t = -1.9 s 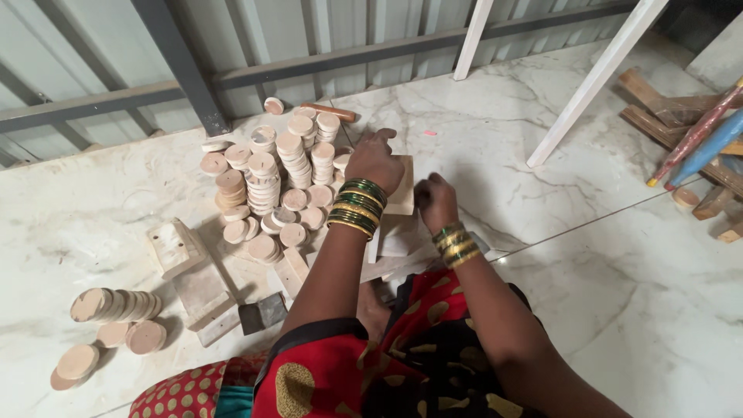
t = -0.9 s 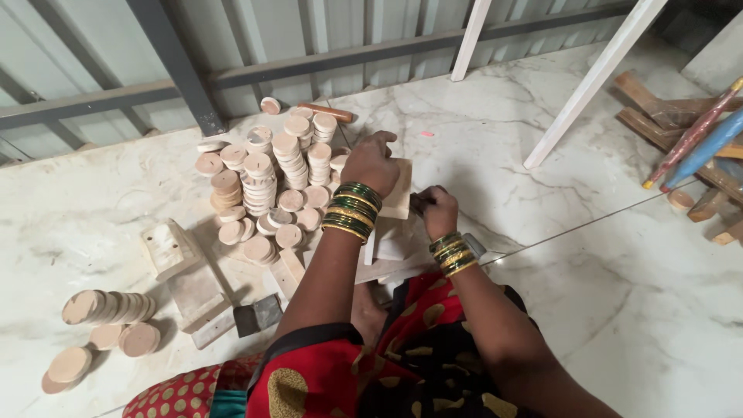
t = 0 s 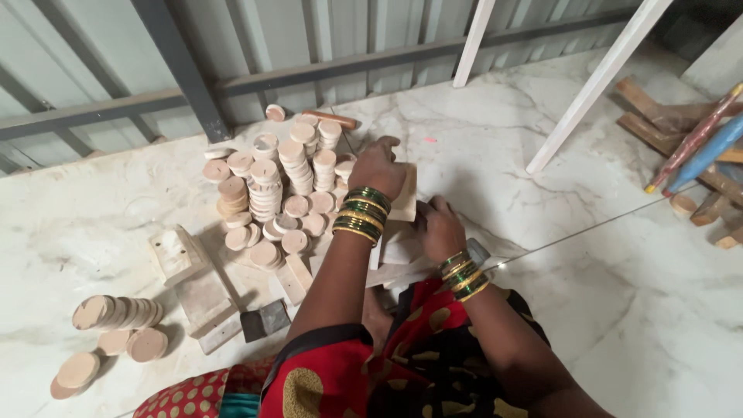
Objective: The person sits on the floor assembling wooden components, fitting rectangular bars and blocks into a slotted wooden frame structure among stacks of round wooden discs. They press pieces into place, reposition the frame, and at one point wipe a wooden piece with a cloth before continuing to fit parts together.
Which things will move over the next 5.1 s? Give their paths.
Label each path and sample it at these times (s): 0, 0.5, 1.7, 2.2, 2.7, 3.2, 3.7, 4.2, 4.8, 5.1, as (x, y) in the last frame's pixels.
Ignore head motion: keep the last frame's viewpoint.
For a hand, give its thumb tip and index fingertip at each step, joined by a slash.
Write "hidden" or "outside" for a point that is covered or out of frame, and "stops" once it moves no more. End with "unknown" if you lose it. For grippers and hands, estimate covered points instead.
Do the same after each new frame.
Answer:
dark sandpaper piece: (421, 215) (417, 224) hidden (402, 227) (406, 232) hidden hidden hidden hidden hidden
right hand: (419, 219)/(416, 205) (416, 237)/(410, 218) (392, 238)/(392, 228) (395, 240)/(391, 231) (415, 252)/(404, 234) (403, 224)/(400, 213) (392, 227)/(388, 226) (395, 231)/(391, 218) (395, 239)/(389, 223) (417, 227)/(414, 222)

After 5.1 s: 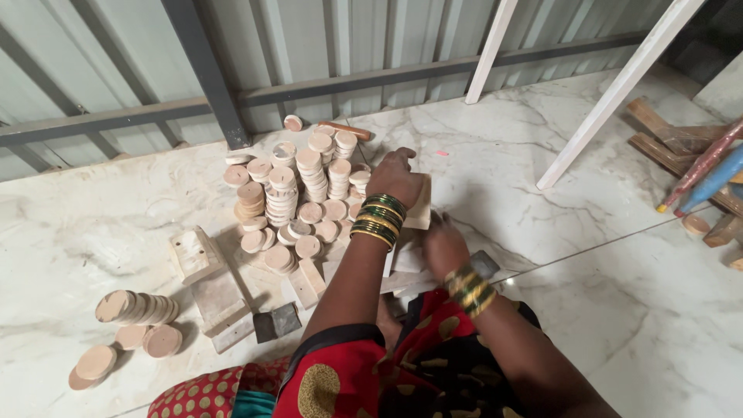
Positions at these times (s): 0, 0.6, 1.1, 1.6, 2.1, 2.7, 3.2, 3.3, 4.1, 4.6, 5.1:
dark sandpaper piece: hidden (436, 218) (434, 221) (434, 220) (438, 228) (438, 229) (428, 225) (427, 222) (429, 242) (425, 243) (434, 244)
right hand: (428, 238)/(425, 232) (440, 227)/(433, 219) (436, 230)/(428, 221) (434, 223)/(428, 219) (442, 241)/(439, 237) (445, 243)/(444, 237) (431, 240)/(428, 233) (433, 242)/(432, 243) (436, 257)/(425, 235) (434, 257)/(427, 235) (446, 267)/(436, 240)

